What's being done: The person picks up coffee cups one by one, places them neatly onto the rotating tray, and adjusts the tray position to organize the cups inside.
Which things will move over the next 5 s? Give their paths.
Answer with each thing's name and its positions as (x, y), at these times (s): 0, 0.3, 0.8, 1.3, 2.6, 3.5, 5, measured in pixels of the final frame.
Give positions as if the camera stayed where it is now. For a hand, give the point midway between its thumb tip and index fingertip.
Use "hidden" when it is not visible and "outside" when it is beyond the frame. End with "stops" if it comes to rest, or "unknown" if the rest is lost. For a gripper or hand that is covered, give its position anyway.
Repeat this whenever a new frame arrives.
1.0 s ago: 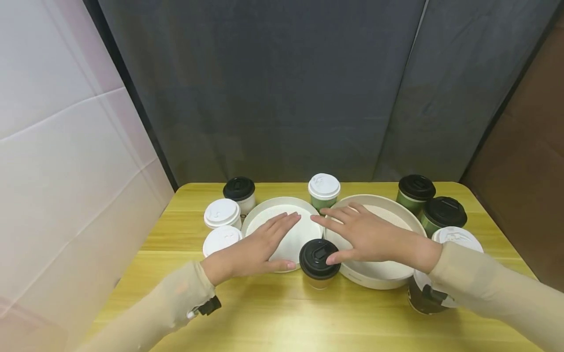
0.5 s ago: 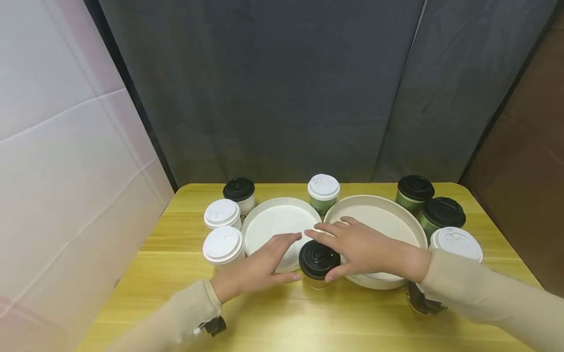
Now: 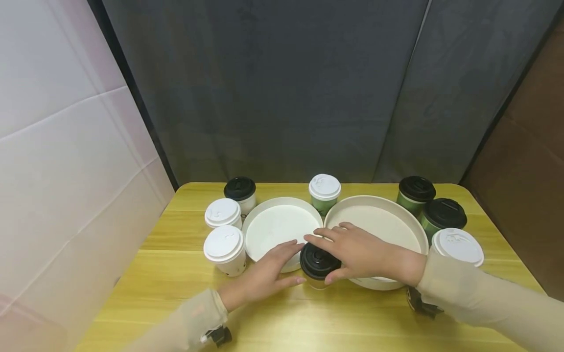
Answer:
brown paper cup with black lid: (320, 265) (320, 265) (319, 265) (318, 265) (317, 264) (310, 252) (286, 238)
right hand: (303, 257) (302, 257) (302, 260) (301, 261) (299, 259) (292, 246) (271, 234)

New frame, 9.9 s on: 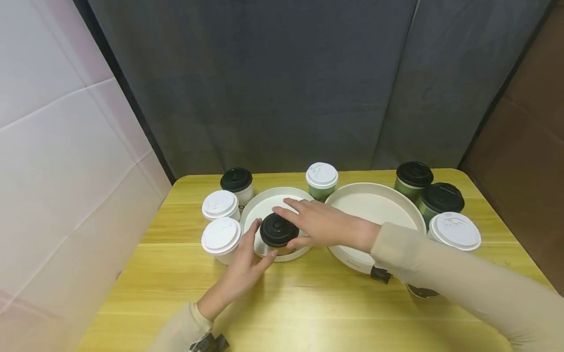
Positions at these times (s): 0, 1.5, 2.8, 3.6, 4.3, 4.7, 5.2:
brown paper cup with black lid: (279, 235) (279, 235) (279, 235) (272, 234) (263, 231) stops
left hand: (255, 233) (295, 245) unknown
right hand: (271, 227) (305, 234) (309, 236) (306, 237) (303, 238) stops

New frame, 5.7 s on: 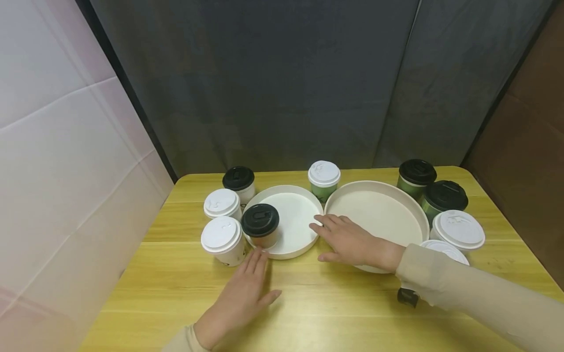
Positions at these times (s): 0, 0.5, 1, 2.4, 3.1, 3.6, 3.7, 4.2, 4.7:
brown paper cup with black lid: (261, 226) (260, 223) (259, 222) (259, 221) (256, 218) (258, 213) stops
left hand: (262, 268) (258, 264) (257, 262) (275, 272) (266, 269) (263, 263) (261, 259) (232, 235) (218, 229)

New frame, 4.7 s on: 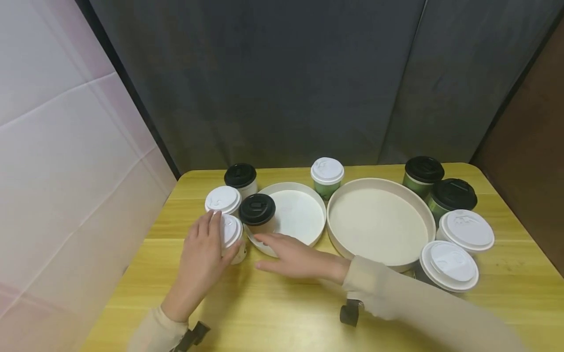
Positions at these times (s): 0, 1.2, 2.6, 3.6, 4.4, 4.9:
white paper cup with white lid: (226, 239) (225, 238) (244, 244) (271, 235) (283, 225) (287, 226)
left hand: (218, 227) (216, 229) (235, 231) (262, 226) (276, 220) (281, 220)
right hand: (244, 246) (227, 244) (248, 245) (275, 240) (288, 235) (292, 234)

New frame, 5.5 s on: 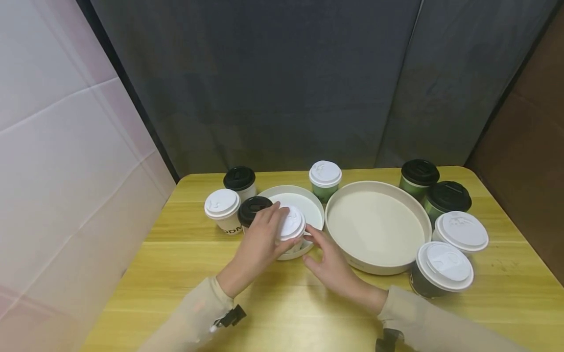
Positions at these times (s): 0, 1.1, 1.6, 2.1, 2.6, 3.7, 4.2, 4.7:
white paper cup with white lid: (287, 229) (288, 229) (286, 230) (286, 230) (286, 230) (286, 230) (279, 231) (271, 231)
left hand: (281, 223) (279, 223) (284, 231) (301, 263) (313, 265) (308, 263) (300, 264) (290, 266)
right hand: (292, 238) (291, 239) (298, 239) (308, 236) (311, 231) (314, 236) (313, 238) (312, 242)

